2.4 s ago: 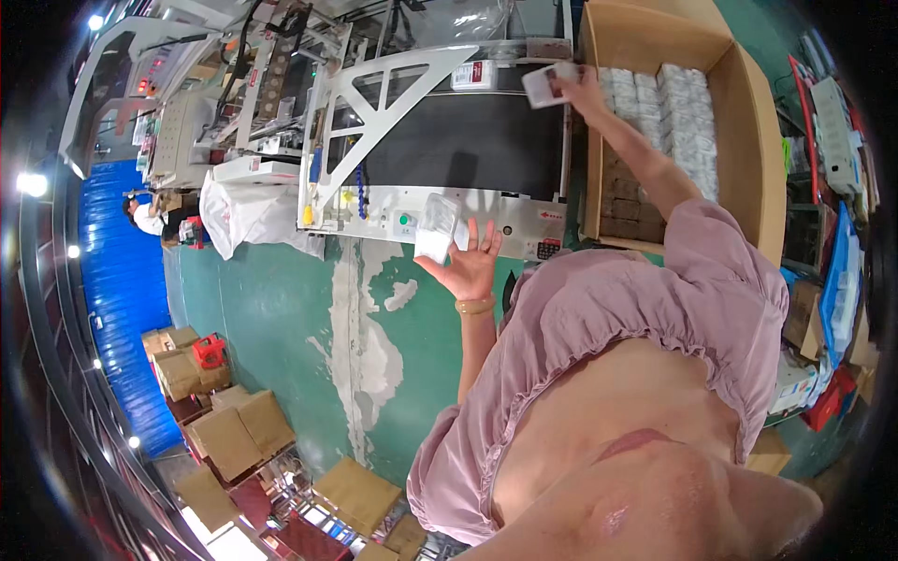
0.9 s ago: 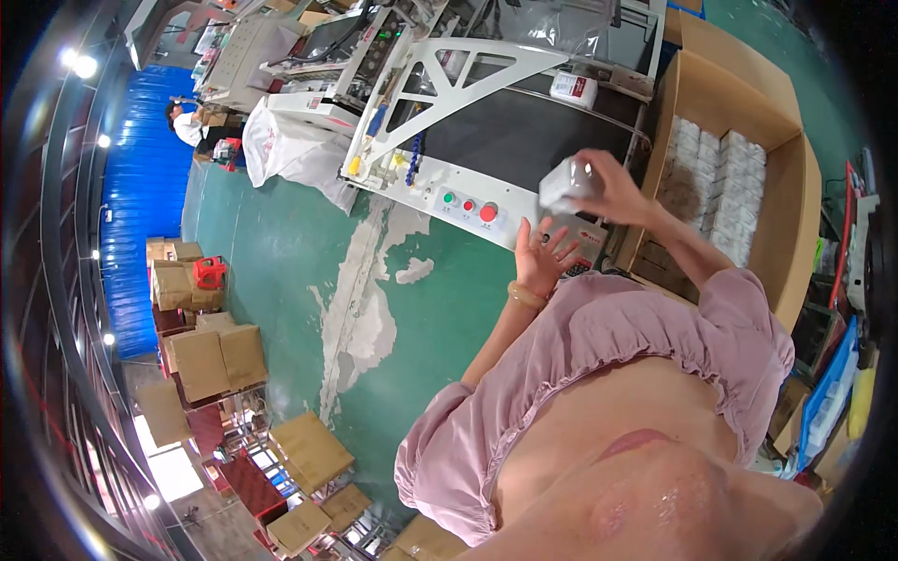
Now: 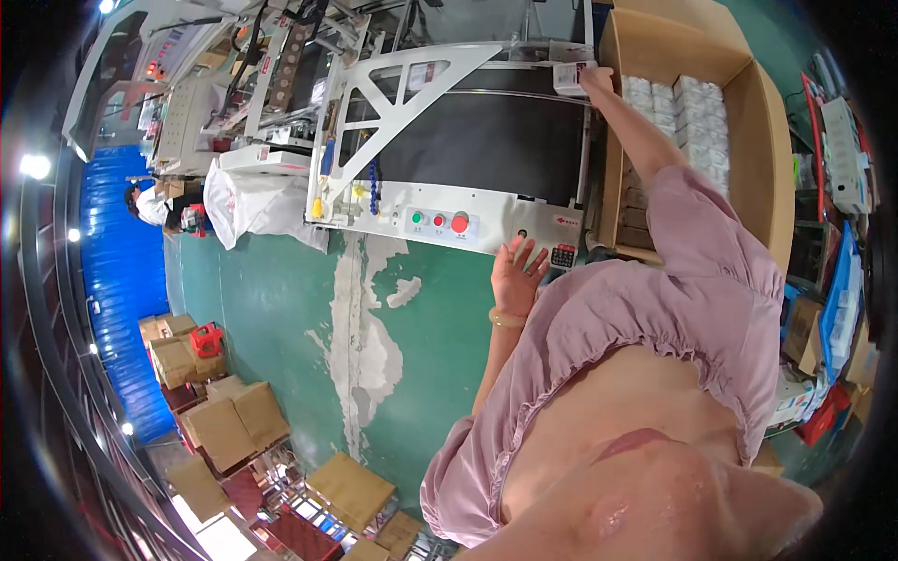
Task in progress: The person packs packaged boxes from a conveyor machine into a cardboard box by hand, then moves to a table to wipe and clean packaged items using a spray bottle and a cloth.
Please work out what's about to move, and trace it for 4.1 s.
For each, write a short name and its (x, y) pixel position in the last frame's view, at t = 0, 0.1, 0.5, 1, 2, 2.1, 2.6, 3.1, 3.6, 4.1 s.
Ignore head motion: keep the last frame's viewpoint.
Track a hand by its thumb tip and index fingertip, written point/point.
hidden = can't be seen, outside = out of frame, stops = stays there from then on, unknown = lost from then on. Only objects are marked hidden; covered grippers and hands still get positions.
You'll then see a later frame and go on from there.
white plastic box with red label: (571, 79) (573, 82) (548, 72) (548, 72) hidden hidden hidden hidden hidden hidden
white plastic box with red label: hidden hidden hidden hidden (753, 131) (737, 116) (582, 35) (563, 77) (535, 80) (535, 80)
white plastic box with red label: hidden hidden hidden hidden (747, 152) (730, 144) (565, 166) (482, 249) (498, 223) (524, 212)
white plastic box with red label: hidden hidden hidden hidden (720, 181) (704, 171) hidden hidden hidden hidden
left hand: (502, 247)/(521, 239) (505, 251)/(524, 243) (614, 214)/(625, 215) (675, 234)/(669, 232) (691, 163)/(699, 171) (678, 180)/(672, 146) (569, 213)/(547, 178) (511, 270)/(489, 252) (525, 254)/(497, 229) (536, 243)/(499, 214)
right hand: (582, 64)/(604, 73) (590, 72)/(604, 79) (609, 115)/(617, 96) (682, 175)/(708, 169) (752, 160)/(777, 132) (741, 154)/(771, 114) (619, 51)/(607, 16) (566, 65)/(594, 76) (557, 161)/(537, 112) (567, 228)/(534, 185)

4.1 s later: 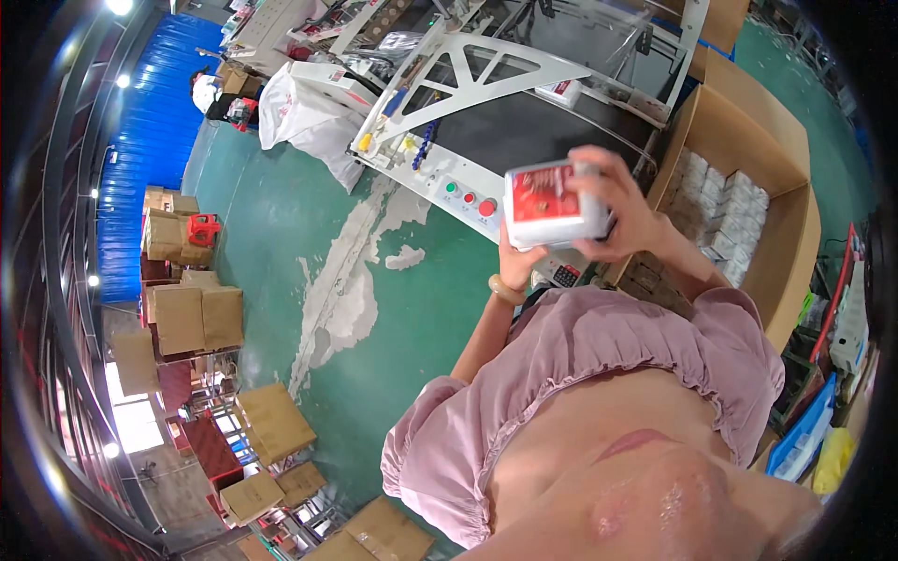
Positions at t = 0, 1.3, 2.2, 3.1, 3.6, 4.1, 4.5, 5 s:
white plastic box with red label: (553, 202) (657, 120) (601, 108) hidden hidden hidden hidden hidden
white plastic box with red label: hidden (520, 224) (525, 224) (610, 150) (648, 121) (636, 126) (600, 105) (600, 105)
white plastic box with red label: hidden hidden hidden (537, 234) (534, 234) (525, 233) (504, 204) (494, 215)
white plastic box with red label: hidden hidden hidden hidden hidden (553, 247) (543, 213) (567, 214)
left hand: (548, 248)/(525, 211) (521, 255)/(503, 228) (523, 254)/(509, 230) (539, 256)/(510, 219) (534, 257)/(503, 222) (513, 252)/(504, 225) (464, 228)/(510, 199) (461, 233)/(511, 212)
right hand: (582, 238)/(570, 184) (659, 119)/(678, 132) (575, 230)/(563, 170) (628, 145)/(628, 133) (650, 116)/(675, 126) (642, 137)/(654, 136) (581, 228)/(561, 180) (592, 228)/(579, 198)

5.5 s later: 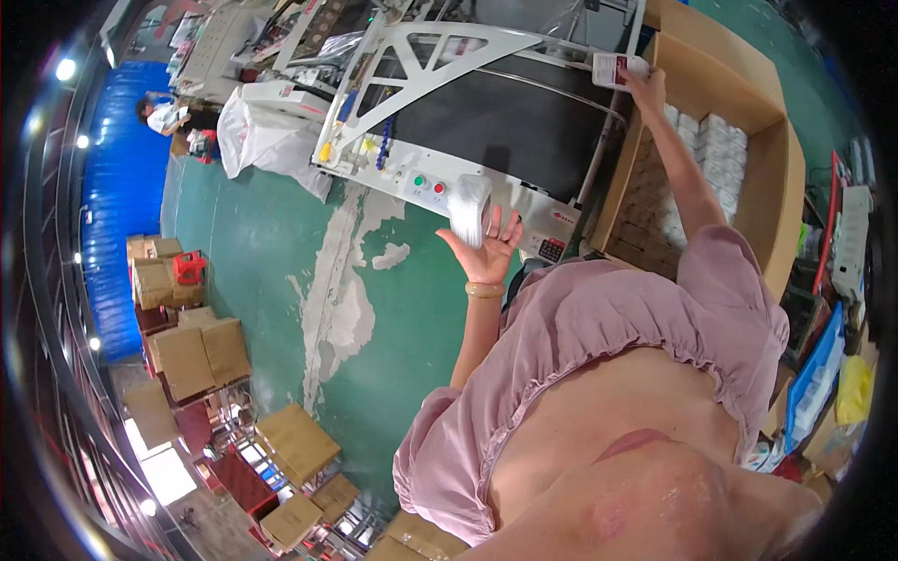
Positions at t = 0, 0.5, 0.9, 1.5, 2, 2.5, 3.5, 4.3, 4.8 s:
white plastic box with red label: (469, 209) (468, 215) (481, 212) (544, 206) (586, 97) (602, 83) (505, 74) hidden hidden
white plastic box with red label: (617, 70) (602, 89) (578, 79) (578, 79) (578, 79) hidden hidden hidden hidden
white plastic box with red label: hidden hidden hidden hidden hidden hidden hidden (780, 106) (652, 44)
white plastic box with red label: hidden hidden hidden hidden hidden hidden hidden (763, 138) (603, 170)
left hand: (437, 233)/(484, 205) (438, 239)/(484, 211) (446, 232)/(493, 208) (492, 212)/(533, 205) (494, 215)/(520, 217) (489, 225)/(513, 228) (689, 185)/(696, 201) (721, 173)/(721, 148) (584, 223)/(574, 169)
right hand: (620, 69)/(647, 71) (608, 79)/(635, 83) (584, 103)/(591, 80) (568, 214)/(546, 185) (593, 97)/(614, 82) (608, 77)/(638, 80) (709, 138)/(723, 123) (779, 151)/(800, 115) (672, 47)/(671, 41)

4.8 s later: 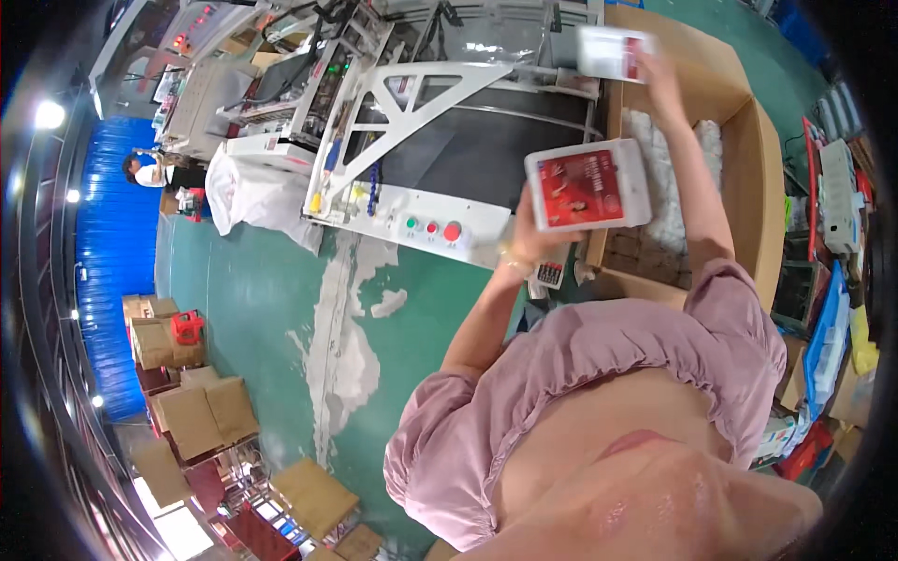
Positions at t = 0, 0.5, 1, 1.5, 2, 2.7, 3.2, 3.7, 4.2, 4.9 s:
white plastic box with red label: (615, 55) (564, 105) (482, 121) hidden hidden hidden hidden hidden hidden hidden
white plastic box with red label: (586, 187) (435, 285) (476, 255) (567, 54) (575, 98) (519, 97) (519, 97) hidden hidden hidden
white plastic box with red label: hidden hidden hidden (484, 257) (470, 275) (506, 237) (566, 139) (584, 69) (582, 104) (522, 102)
white plastic box with red label: hidden hidden hidden hidden hidden hidden (522, 234) (513, 236) (504, 245) (481, 205)
left hand: (576, 241)/(558, 192) (481, 313)/(461, 285) (509, 286)/(492, 246) (505, 291)/(476, 250) (501, 304)/(469, 271) (526, 277)/(496, 237) (532, 271)/(495, 226) (527, 273)/(487, 230) (518, 280)/(478, 240) (445, 235)/(480, 198)
right hand: (634, 53)/(632, 48) (570, 104)/(598, 101) (522, 278)/(477, 239) (588, 64)/(578, 53) (574, 92)/(607, 97) (556, 255)/(515, 199) (597, 139)/(579, 118) (601, 71)/(598, 79) (586, 101)/(604, 101) (550, 244)/(526, 206)

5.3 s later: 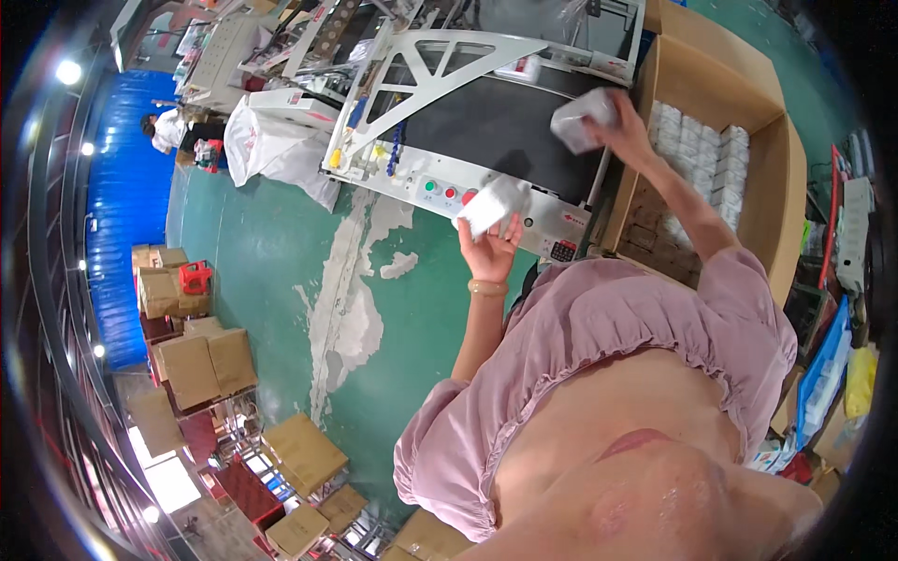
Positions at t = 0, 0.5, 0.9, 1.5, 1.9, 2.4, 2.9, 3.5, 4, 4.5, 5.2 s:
white plastic box with red label: (491, 206) (497, 225) (513, 227) (572, 176) (626, 86) (607, 94) (552, 72) (552, 72) hidden hidden hidden
white plastic box with red label: (585, 119) (608, 92) (591, 87) (539, 73) hidden hidden hidden hidden hidden hidden hidden
white plastic box with red label: hidden hidden hidden hidden hidden hidden hidden hidden (788, 166) (665, 42) (580, 83)
white plastic box with red label: hidden hidden hidden hidden hidden hidden hidden hidden (759, 192) (613, 158) (473, 214)
left hand: (453, 221)/(490, 205) (464, 237)/(495, 218) (474, 239)/(502, 222) (520, 211)/(545, 215) (509, 235)/(528, 236) (531, 244)/(546, 244) (691, 254)/(685, 261) (710, 268)/(705, 260) (713, 206)/(713, 204) (600, 225)/(596, 186) (512, 260)/(491, 230)
right hand: (587, 123)/(605, 95) (613, 80)/(636, 93) (589, 102)/(598, 98) (587, 194)/(590, 155) (633, 82)/(659, 87) (618, 97)/(628, 104) (709, 217)/(732, 208) (715, 206)/(739, 198) (785, 193)/(807, 168) (700, 66)/(694, 31) (584, 78)/(608, 75)

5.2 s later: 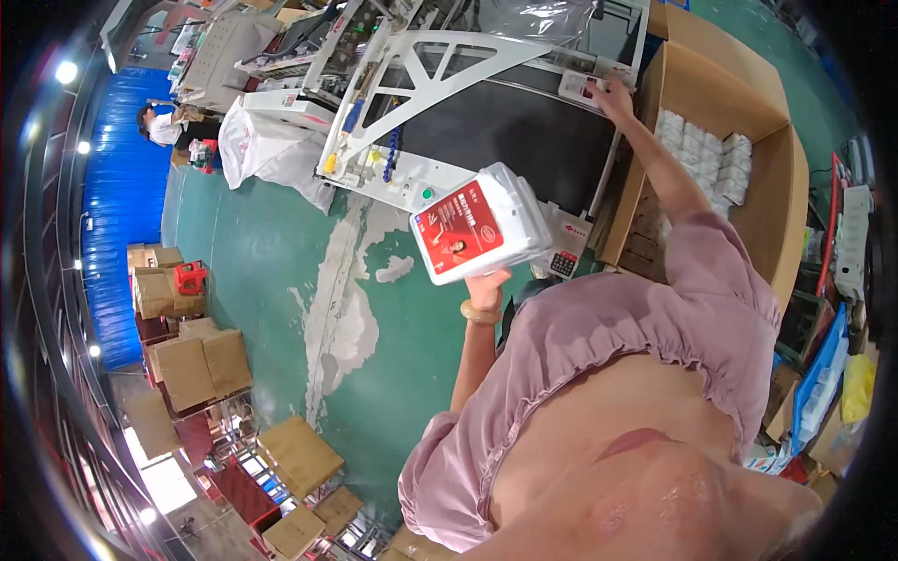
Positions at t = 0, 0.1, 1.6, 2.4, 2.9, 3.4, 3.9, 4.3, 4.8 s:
white plastic box with red label: (579, 90) (560, 85) hidden hidden hidden hidden hidden hidden hidden
white plastic box with red label: (470, 227) (478, 214) (611, 94) (523, 77) hidden hidden hidden hidden hidden
white plastic box with red label: hidden hidden (516, 219) (610, 160) (616, 99) (539, 93) stops
white plastic box with red label: hidden hidden hidden (520, 212) (506, 222) (508, 218) (529, 211) (586, 82) (606, 96)
left hand: (509, 275)/(488, 243) (511, 263)/(489, 234) (519, 259)/(493, 227) (530, 256)/(498, 220) (517, 261)/(491, 232) (519, 260)/(488, 228) (536, 253)/(500, 214) (533, 253)/(496, 219) (516, 258)/(484, 227)
right hand: (584, 85)/(608, 82) (569, 102)/(564, 75) (599, 99)/(604, 87) (581, 98)/(587, 67) (615, 85)/(641, 96) (574, 120)/(569, 108) (563, 245)/(541, 199) (604, 83)/(605, 85) (617, 83)/(615, 94)

